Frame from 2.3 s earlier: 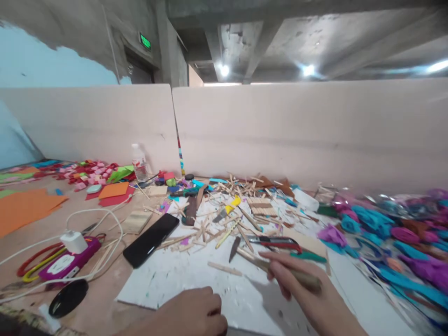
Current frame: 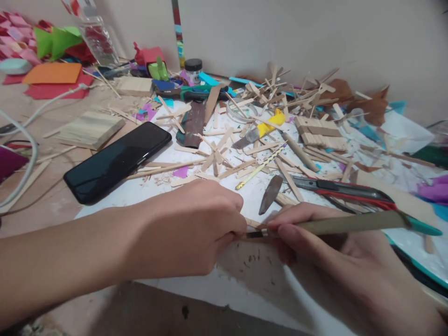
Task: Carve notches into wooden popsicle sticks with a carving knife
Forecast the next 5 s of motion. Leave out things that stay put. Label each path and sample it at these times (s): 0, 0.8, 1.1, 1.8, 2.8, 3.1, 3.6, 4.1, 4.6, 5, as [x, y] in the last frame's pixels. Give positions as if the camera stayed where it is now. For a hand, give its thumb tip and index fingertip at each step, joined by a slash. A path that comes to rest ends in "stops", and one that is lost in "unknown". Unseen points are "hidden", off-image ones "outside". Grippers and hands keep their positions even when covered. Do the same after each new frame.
carving knife with olive wooden handle: [329, 225] [335, 225] [340, 225] [330, 231] [308, 223] [319, 227] [362, 226] [347, 230] [337, 242] [347, 234]
notched wooden popsicle stick: [245, 237] [245, 238] [251, 243] [254, 270] [247, 262] [250, 266] [253, 267] [253, 252] [248, 251] [247, 245]
left hand: [226, 229]/[216, 248] [224, 232]/[218, 250] [213, 235]/[212, 253] [206, 231]/[220, 262] [230, 229]/[225, 258] [230, 228]/[237, 259] [218, 234]/[232, 261] [231, 229]/[233, 250] [228, 229]/[230, 255] [228, 232]/[223, 253]
right hand: [276, 219]/[274, 241] [278, 218]/[278, 244] [285, 216]/[282, 229] [276, 226]/[277, 250] [245, 245]/[273, 271] [257, 237]/[274, 273] [291, 219]/[289, 242] [277, 227]/[286, 246] [270, 241]/[274, 250] [278, 228]/[281, 240]

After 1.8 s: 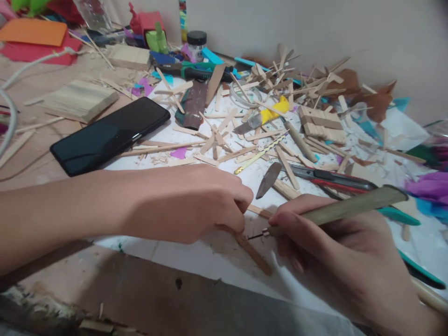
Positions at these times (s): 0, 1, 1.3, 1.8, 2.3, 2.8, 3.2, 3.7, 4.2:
carving knife with olive wooden handle: [328, 213] [308, 205] [317, 209] [360, 209] [345, 212] [334, 222] [345, 216] [344, 207] [333, 209]
notched wooden popsicle stick: [249, 248] [242, 241] [244, 245] [248, 246] [248, 232] [244, 232] [243, 226] stops
left hand: [203, 213]/[216, 241] [228, 210]/[221, 237] [227, 210]/[232, 238] [215, 215]/[227, 240] [228, 211]/[228, 231] [225, 211]/[226, 234] [225, 213]/[218, 233] [226, 209]/[222, 227] [225, 210]/[222, 231]
right hand: [275, 207]/[272, 232] [243, 224]/[267, 249] [255, 217]/[268, 251] [291, 201]/[286, 223] [275, 209]/[282, 227] [266, 222]/[270, 230] [276, 209]/[277, 221] [278, 204]/[280, 218] [274, 203]/[275, 226]

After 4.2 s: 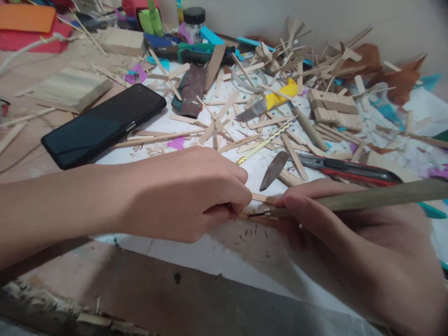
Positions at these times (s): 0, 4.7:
left hand: [226, 203]/[223, 225] [227, 225]/[229, 242]
right hand: [280, 195]/[280, 219] [357, 250]/[339, 235]

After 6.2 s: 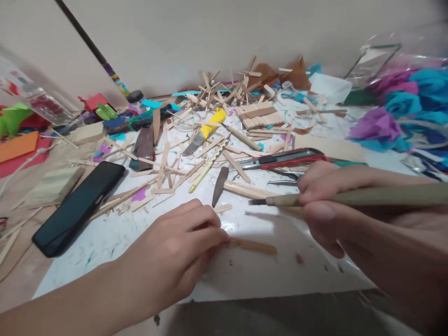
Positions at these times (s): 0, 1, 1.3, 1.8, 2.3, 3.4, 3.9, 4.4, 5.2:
carving knife with olive wooden handle: [361, 197] [291, 217] [291, 222] [290, 216] [288, 214] [289, 221] [313, 246] [305, 240] [307, 240]
left hand: [211, 236]/[228, 247] [219, 235]/[212, 263] [212, 240]/[212, 261] [219, 232]/[220, 254] [224, 231]/[226, 249] [221, 231]/[225, 249] stops
right hand: [294, 195]/[298, 211] [264, 228]/[259, 234] [272, 228]/[264, 229] [267, 220]/[262, 220] [266, 217]/[262, 221] [259, 223]/[259, 225] [262, 235]/[269, 243] [255, 234]/[268, 245] [258, 232]/[264, 238]

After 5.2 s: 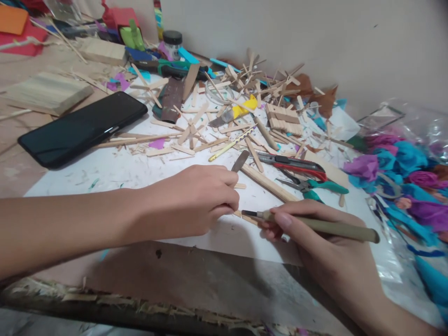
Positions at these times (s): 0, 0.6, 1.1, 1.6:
carving knife with olive wooden handle: [310, 225] [311, 220] [324, 220] [319, 213]
right hand: [269, 210]/[267, 217] [275, 210]/[271, 216] [275, 213]/[275, 211] [273, 212]/[271, 218]

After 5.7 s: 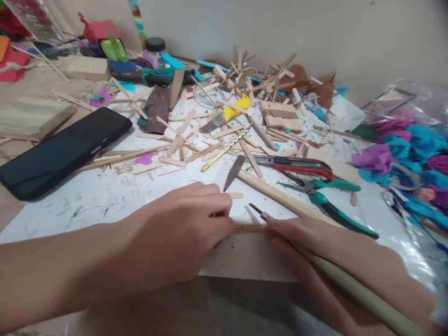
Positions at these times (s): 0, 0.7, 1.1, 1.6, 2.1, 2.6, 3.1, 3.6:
carving knife with olive wooden handle: hidden [362, 236] [338, 225] [342, 226] [339, 229] [336, 227] [338, 237] [310, 208]
notched wooden popsicle stick: [242, 228] [253, 242] stops
left hand: [225, 227]/[216, 249] [236, 258]/[255, 252] [237, 274]/[251, 254] [237, 283]/[251, 255] [236, 279]/[251, 254] [237, 280]/[247, 256] [240, 289]/[249, 255] [242, 294]/[247, 258]

